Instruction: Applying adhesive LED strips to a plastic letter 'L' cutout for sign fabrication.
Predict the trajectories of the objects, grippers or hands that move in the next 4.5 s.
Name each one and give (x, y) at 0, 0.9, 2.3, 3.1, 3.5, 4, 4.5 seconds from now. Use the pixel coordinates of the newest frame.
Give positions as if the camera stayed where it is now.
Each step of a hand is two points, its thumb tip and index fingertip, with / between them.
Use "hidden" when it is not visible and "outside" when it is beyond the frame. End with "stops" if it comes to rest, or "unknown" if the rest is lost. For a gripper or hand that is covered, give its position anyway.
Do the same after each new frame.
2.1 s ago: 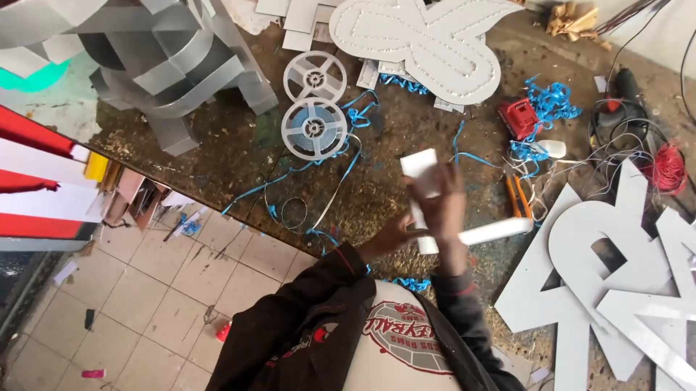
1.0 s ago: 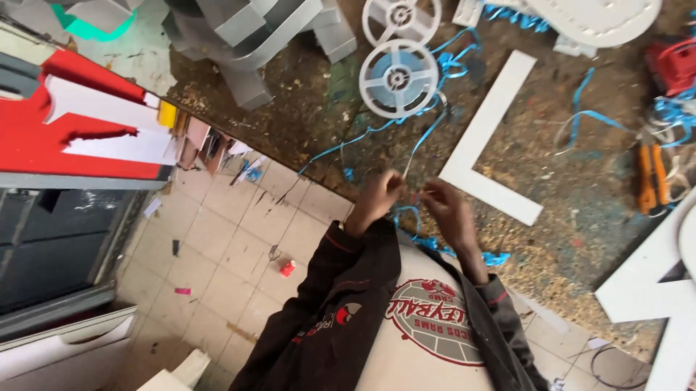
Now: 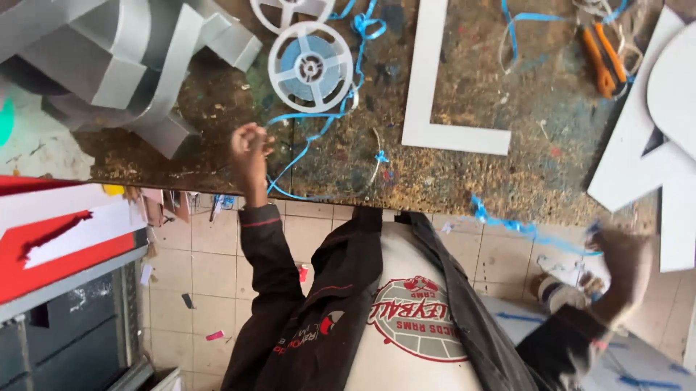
LED strip with blue backing: (299, 197) (481, 182) (535, 73) outside outside outside outside
tangled blue backing scrap: (522, 229) (610, 268) stops
left hand: (262, 130)/(253, 126) (412, 175)/(415, 173) (452, 53)/(450, 54) outside outside outside outside
right hand: (601, 226)/(604, 241) (478, 143)/(467, 141) (470, 57)/(473, 75) outside outside outside outside

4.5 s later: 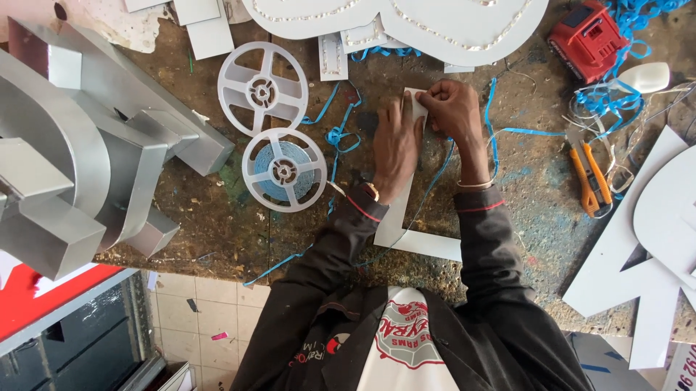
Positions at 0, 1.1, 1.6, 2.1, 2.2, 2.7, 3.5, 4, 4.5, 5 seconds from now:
LED strip with blue backing: (433, 182) (448, 192) (421, 230) (414, 236) (416, 238) (416, 178) (411, 193) (405, 185) (407, 193) (409, 197)
left hand: (424, 116)/(409, 94) (440, 101)/(438, 98) (429, 100)/(436, 97) (435, 100)/(434, 99) (434, 98)/(434, 98) (430, 100)/(433, 99) (429, 81)/(431, 86) (430, 79)/(430, 81) (430, 84)/(430, 84) (431, 96)/(432, 94)
right hand: (417, 97)/(422, 103) (453, 89)/(443, 108) (428, 117)/(421, 127) (422, 121)/(419, 131) (421, 120)/(418, 133) (410, 199)/(401, 219) (393, 271)/(384, 284) (385, 259)/(374, 266) (388, 261)/(378, 261) (387, 261)/(376, 270)

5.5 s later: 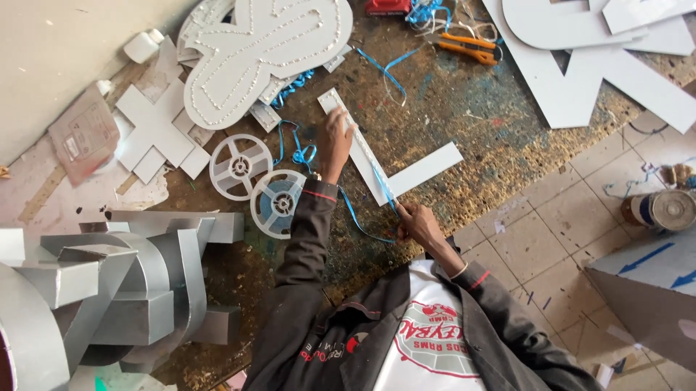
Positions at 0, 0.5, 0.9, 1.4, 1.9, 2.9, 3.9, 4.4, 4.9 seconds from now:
left hand: (353, 126)/(346, 111) (359, 134)/(349, 114) (365, 138)/(349, 114) (375, 146)/(349, 112) (376, 143)/(350, 111) (372, 141)/(347, 111) (374, 143)/(349, 111) (371, 142)/(348, 112) (368, 141)/(347, 110)
right hand: (395, 207)/(394, 222) (416, 234)/(418, 245) (443, 256)/(460, 254) (385, 191)/(396, 193) (395, 181)/(394, 184) (377, 177)/(381, 172) (399, 202)/(400, 219) (375, 191)/(381, 214) (382, 214)/(389, 238)

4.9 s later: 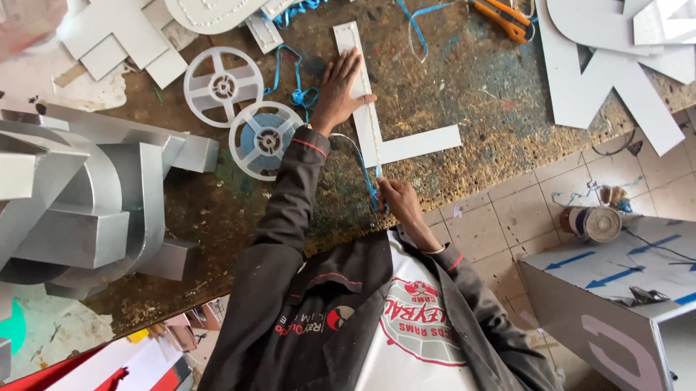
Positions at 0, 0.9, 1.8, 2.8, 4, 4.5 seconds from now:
white plastic letter L: (367, 123) (367, 123) (370, 117) (368, 105) (376, 106) (385, 106)
LED strip with blue backing: (374, 123) (376, 131) (376, 117) (370, 100) (381, 101) (390, 101)
left hand: (376, 97)/(362, 55) (376, 119)/(372, 98) (385, 133)/(374, 100) (402, 123)/(402, 112) (416, 120)/(414, 127) (423, 122)/(422, 129)
right hand: (380, 176)/(382, 203) (379, 183)/(378, 200) (429, 210)/(425, 210) (449, 128)/(449, 125) (449, 139)/(447, 139) (440, 115)/(437, 115)

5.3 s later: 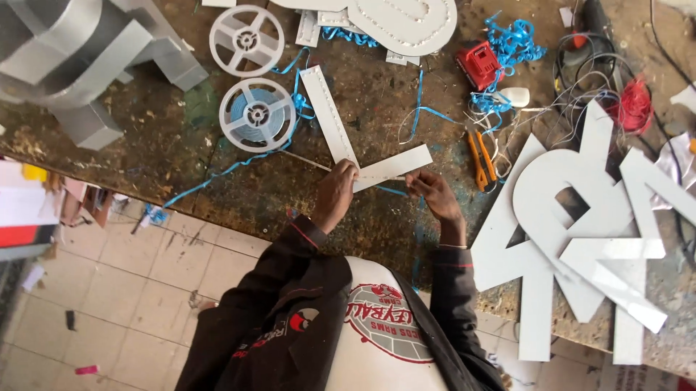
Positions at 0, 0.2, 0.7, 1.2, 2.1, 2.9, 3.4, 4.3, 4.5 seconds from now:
white reel with blue-backed LED strip: (257, 115) (257, 115) (257, 115) (257, 115) (257, 115) (257, 115) (275, 124) (220, 85) (239, 99)
left hand: (356, 174)/(354, 181) (355, 174)/(353, 181) (356, 174)/(353, 178) (355, 176)/(354, 178) (355, 172)/(351, 176) (351, 177)/(354, 171) (297, 153)/(285, 138) (174, 46)/(184, 56) (201, 56)/(215, 62)
right hand: (407, 174)/(403, 182) (407, 168)/(409, 171) (408, 159)/(417, 163) (406, 155)/(421, 161) (406, 152)/(423, 160) (412, 153)/(426, 164) (380, 154)/(395, 143) (388, 190)/(386, 189) (359, 183)/(386, 152)

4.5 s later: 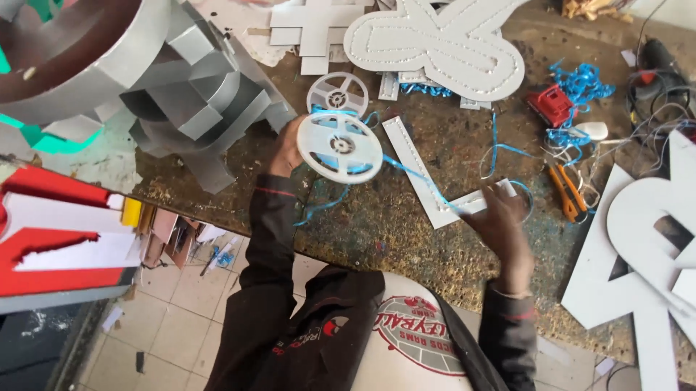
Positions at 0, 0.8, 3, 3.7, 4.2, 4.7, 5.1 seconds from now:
white plastic letter L: (424, 187) (424, 187) (424, 187) (417, 186) (414, 183) (395, 140) (399, 142)
white reel with blue-backed LED strip: (339, 146) (364, 167) (351, 89) hidden hidden hidden hidden
LED strip with blue backing: (428, 185) (428, 185) (428, 185) (428, 185) (423, 180) (408, 139) (404, 143)
left hand: (312, 114)/(320, 117) (345, 151)/(338, 149) (330, 96)/(339, 108) (428, 246)/(432, 237) (433, 237)/(427, 232) (457, 280)/(458, 274) (457, 288)/(434, 282)
right hand: (455, 212)/(478, 183) (368, 202)/(359, 194) (539, 300)/(539, 287) (500, 196)/(495, 178) (489, 218)/(488, 195) (420, 190)/(428, 198) (409, 195)/(421, 197)

